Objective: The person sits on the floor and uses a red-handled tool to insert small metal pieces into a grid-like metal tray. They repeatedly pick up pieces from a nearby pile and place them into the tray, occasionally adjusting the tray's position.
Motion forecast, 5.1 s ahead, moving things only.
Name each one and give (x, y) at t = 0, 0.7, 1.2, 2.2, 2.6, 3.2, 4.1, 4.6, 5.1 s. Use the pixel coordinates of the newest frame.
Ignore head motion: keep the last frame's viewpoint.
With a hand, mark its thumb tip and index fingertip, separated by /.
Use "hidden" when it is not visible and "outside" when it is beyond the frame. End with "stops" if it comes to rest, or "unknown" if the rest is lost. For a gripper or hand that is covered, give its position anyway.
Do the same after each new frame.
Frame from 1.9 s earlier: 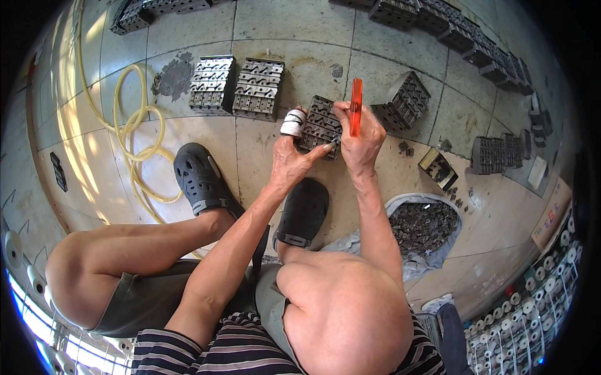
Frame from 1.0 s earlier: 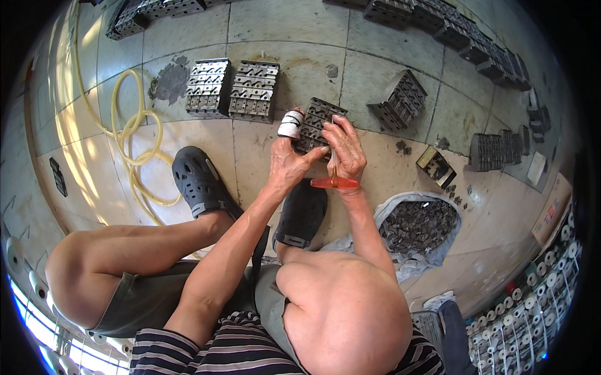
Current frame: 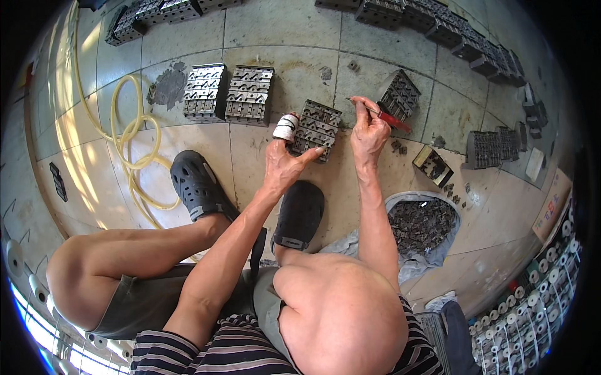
red T-handle hex key: (385, 117) (396, 114) (373, 115) hidden hidden (343, 145) (338, 135) (340, 133) (369, 140)
grid-like metal cam block: (316, 130) (316, 130) (315, 130) (308, 143) (306, 148) (312, 157) (313, 151) stops
left hand: (321, 152)/(298, 118) (320, 150)/(298, 116) (321, 151)/(299, 117) (316, 157)/(296, 132) (312, 163)/(289, 129) (318, 168)/(295, 129) (308, 159)/(292, 133) (306, 159)/(294, 137) (307, 159)/(291, 131)
right hand: (360, 102)/(355, 101) (366, 100)/(359, 99) (338, 118)/(339, 116) (294, 121)/(303, 101) (317, 125)/(325, 110) (327, 154)/(321, 130) (326, 139)/(328, 133) (322, 141)/(327, 134) (342, 143)/(343, 141)

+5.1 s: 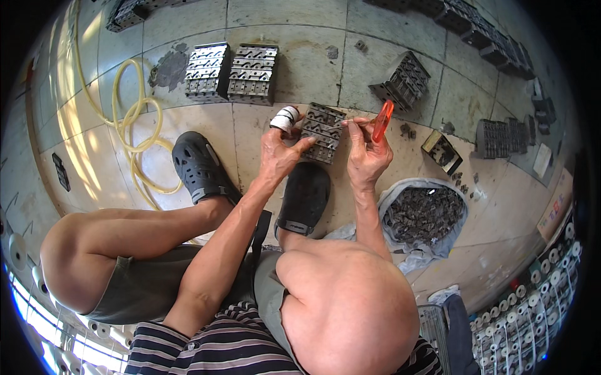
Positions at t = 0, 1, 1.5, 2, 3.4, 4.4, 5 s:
red T-handle hex key: (377, 121) (358, 118) (321, 177) (340, 194) (373, 96) (287, 52) (296, 54)
left hand: (312, 141)/(296, 112) (315, 135)/(303, 105) (315, 137)/(319, 116) (323, 133)/(340, 120) (324, 122)/(342, 94) (301, 109)/(291, 82) (303, 110)/(292, 83)
right hand: (349, 123)/(351, 121) (335, 122)/(341, 119) (321, 158)/(320, 149) (333, 157)/(333, 149) (408, 204)/(412, 208) (331, 127)/(330, 122) (330, 124)/(328, 121)

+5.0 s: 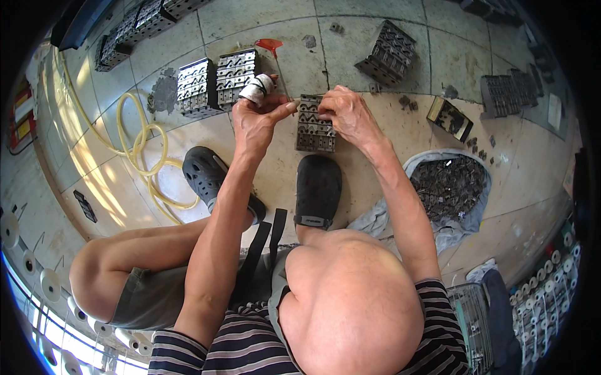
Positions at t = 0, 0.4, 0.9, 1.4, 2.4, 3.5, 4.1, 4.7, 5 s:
red T-handle hex key: (273, 53) (312, 55) (299, 59) (291, 59) (307, 61) (340, 118) (331, 104) (338, 107) (337, 110)
small dark metal cam piece: (318, 112) (342, 94) (347, 105) (328, 112) (318, 113) hidden hidden hidden hidden
left hand: (293, 104)/(278, 81) (312, 109)/(300, 81) (302, 110)/(289, 83) (297, 109)/(283, 84) (307, 112)/(296, 85) (319, 118)/(297, 105) (319, 110)/(297, 104) (324, 111)/(295, 107) (325, 110)/(296, 107)
right hand: (326, 113)/(324, 110) (344, 91)/(343, 89) (350, 105)/(351, 100) (336, 114)/(333, 107) (319, 118)/(323, 110) (331, 119)/(329, 116) stops

